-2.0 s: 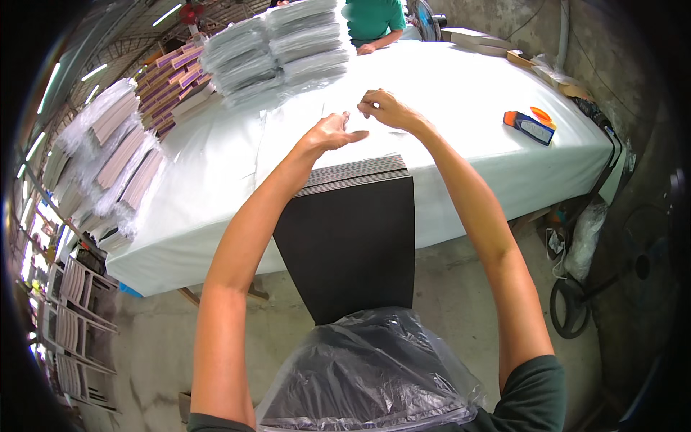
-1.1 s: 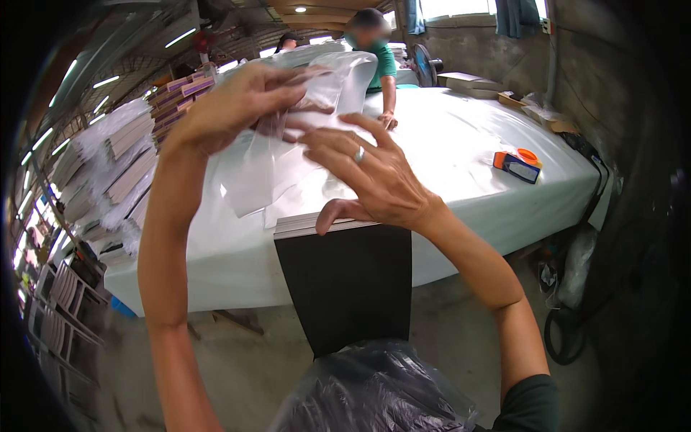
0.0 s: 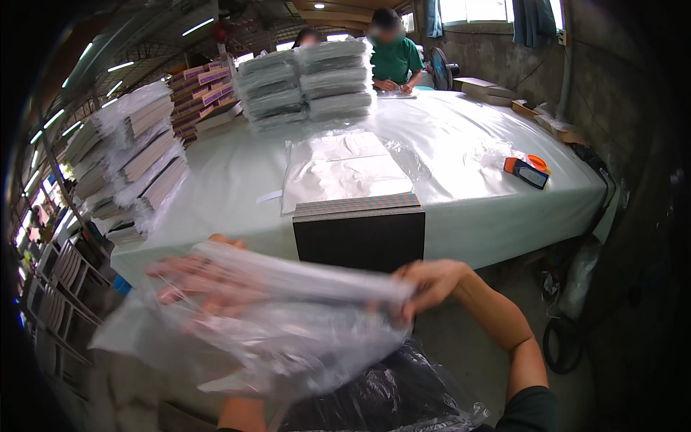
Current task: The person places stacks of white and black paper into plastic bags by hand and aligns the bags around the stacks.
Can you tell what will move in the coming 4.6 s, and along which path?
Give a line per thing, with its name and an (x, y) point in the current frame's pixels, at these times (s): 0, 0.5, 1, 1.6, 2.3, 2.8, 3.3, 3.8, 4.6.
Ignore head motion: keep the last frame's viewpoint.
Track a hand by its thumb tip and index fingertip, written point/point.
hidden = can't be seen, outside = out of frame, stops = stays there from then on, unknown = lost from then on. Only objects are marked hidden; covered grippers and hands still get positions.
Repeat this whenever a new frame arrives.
clear plastic bag: (275, 319) (345, 325) (366, 267) (371, 282) (374, 386) (372, 379) stops
black and white paper stack: (360, 257) (360, 257) (363, 277) (369, 300) (374, 386) (372, 378) stops
clear plastic bag: hidden hidden hidden hidden hidden (354, 170) (361, 168) (351, 163) (292, 119)
left hand: (266, 287)/(278, 301) (257, 300)/(268, 302) (294, 264)/(286, 235) (299, 295)/(311, 284) (316, 347)/(318, 342) (315, 181)/(324, 167) (365, 174)/(356, 168) (354, 151)/(359, 156) (220, 94)/(215, 94)
right hand: (407, 315)/(391, 313) (496, 322)/(444, 324) (429, 247)/(428, 208) (437, 285)/(430, 274) (419, 342)/(419, 340) (398, 188)/(400, 183) (388, 144)/(393, 155) (362, 172)/(362, 144) (382, 188)/(382, 180)

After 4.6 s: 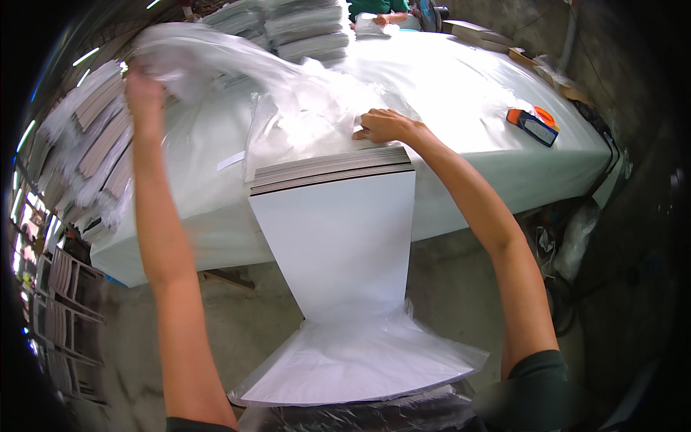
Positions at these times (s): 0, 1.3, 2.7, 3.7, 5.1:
clear plastic bag: (243, 70) (242, 141) (249, 283) (296, 324) (277, 326)
left hand: (153, 61)/(150, 63) (306, 141)/(320, 136) (333, 219)/(368, 225) (238, 259)/(250, 255) (205, 312)/(215, 290)
right hand: (358, 138)/(359, 129) (397, 108)/(414, 107) (358, 240)/(344, 237) (383, 330)/(385, 308) (381, 317)/(363, 311)

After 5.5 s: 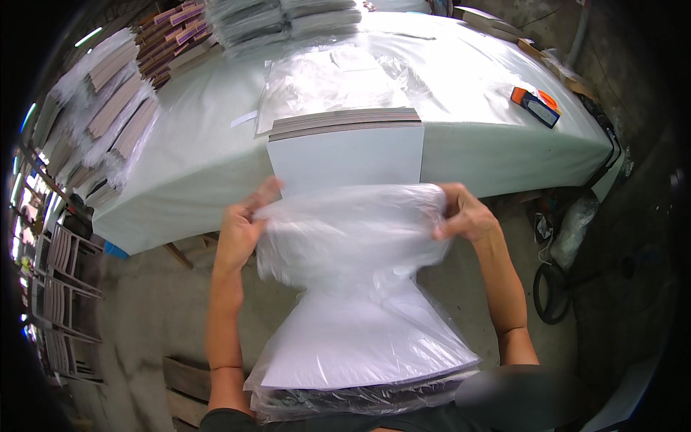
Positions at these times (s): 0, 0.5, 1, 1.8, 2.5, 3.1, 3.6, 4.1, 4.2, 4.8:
clear plastic bag: (351, 232) (337, 194) (353, 233) (365, 334) stops
black and white paper stack: (349, 184) (347, 221) (354, 235) (365, 334) stops
clear plastic bag: hidden hidden (338, 82) (354, 77) (379, 111) (368, 139) (352, 146) (368, 192) (350, 192) (302, 293)
left hand: (270, 220)/(277, 186) (251, 172)/(240, 139) (294, 247)/(302, 241) (339, 87)/(311, 48) (348, 108)/(357, 76) (332, 143)/(334, 66) (337, 135)/(345, 80) (304, 120)/(304, 72) (284, 117)/(285, 71) (218, 267)/(247, 282)
right hand: (446, 234)/(433, 211) (450, 176)/(440, 144) (420, 229)/(414, 214) (425, 82)/(406, 67) (456, 26)/(442, 23) (415, 121)/(442, 88) (364, 186)/(364, 174) (375, 288)/(368, 288) (370, 267)/(372, 260) (464, 301)/(433, 301)

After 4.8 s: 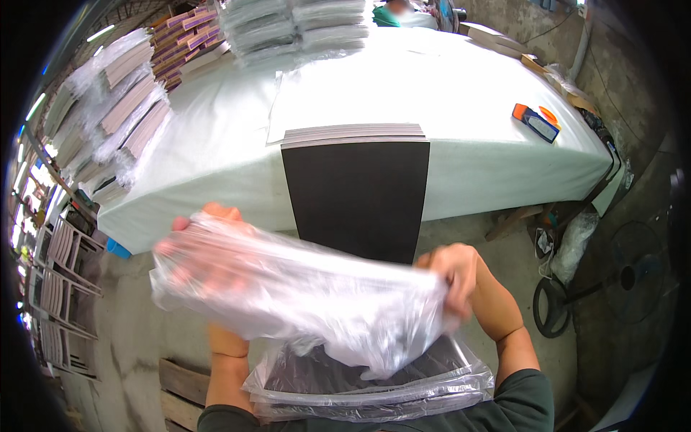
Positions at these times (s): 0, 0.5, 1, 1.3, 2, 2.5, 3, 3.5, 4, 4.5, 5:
clear plastic bag: (308, 292) (312, 245) (334, 261) (359, 233) (350, 198) (359, 242) (362, 249) (366, 344) stops
black and white paper stack: (356, 203) (356, 203) (356, 203) (356, 203) (356, 225) (355, 242) (362, 251) (366, 345) stops
left hand: (232, 262)/(258, 278) (230, 301)/(250, 301) (269, 246)/(286, 230) (288, 214)/(284, 194) (273, 178)/(264, 153) (270, 206)/(284, 195) (305, 288)/(305, 290) (275, 283)/(270, 275) (336, 111)/(336, 100) (353, 97)/(350, 100) (352, 77)/(361, 78)
right hand: (458, 302)/(430, 303) (417, 181)/(387, 200) (469, 260)/(438, 253) (429, 209)/(429, 183) (438, 186)/(439, 141) (446, 197)/(441, 195) (420, 278)/(415, 273) (433, 248)/(436, 246) (388, 118)/(390, 116) (378, 73)/(384, 74) (358, 100)/(357, 80)

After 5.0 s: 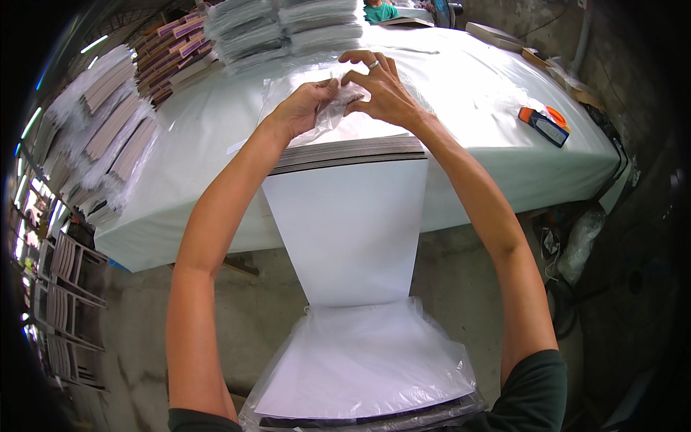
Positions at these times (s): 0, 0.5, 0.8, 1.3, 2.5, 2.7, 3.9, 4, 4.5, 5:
clear plastic bag: (337, 108) (281, 70) (121, 113) (314, 241) (325, 279) (327, 280) (322, 305) (327, 306) (323, 252) (316, 299)
left hand: (338, 83)/(349, 83) (197, 60)/(194, 47) unknown
right hand: (346, 110)/(344, 87) (379, 119)/(378, 117) (371, 121)/(371, 101) (370, 169)/(369, 135) (397, 174)/(386, 204) (397, 179)/(393, 205) (365, 268)/(360, 257) (367, 275)/(368, 267) (377, 226)/(390, 226) (435, 221)/(406, 232)

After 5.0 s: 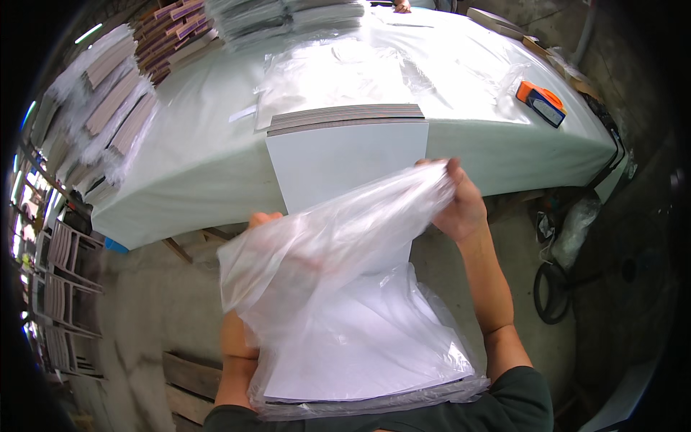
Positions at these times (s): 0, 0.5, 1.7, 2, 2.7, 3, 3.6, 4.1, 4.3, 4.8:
clear plastic bag: (329, 238) (293, 261) (355, 225) (348, 222) (369, 323) (366, 328) stops
black and white paper stack: (349, 178) (349, 178) (358, 223) (352, 224) (369, 323) (366, 328) stops
clear plastic bag: hidden hidden hidden hidden (351, 76) (351, 76) (355, 70) (355, 70) (344, 67) (362, 175)
left hand: (262, 231)/(271, 234) (211, 197)/(227, 182) (265, 204)/(279, 198) (263, 201)/(279, 190) (311, 278)/(309, 272) (259, 267)/(253, 256) (379, 66)/(345, 40) (325, 44)/(323, 30) (338, 48)/(293, 5) (300, 186)/(295, 193)
right hand: (441, 178)/(413, 189) (397, 298)/(388, 293) (437, 185)/(427, 183) (435, 177)/(423, 169) (413, 269)/(413, 267) (452, 197)/(454, 205) (379, 46)/(397, 39) (398, 54)/(400, 51) (412, 73)/(412, 70) (398, 225)/(388, 172)

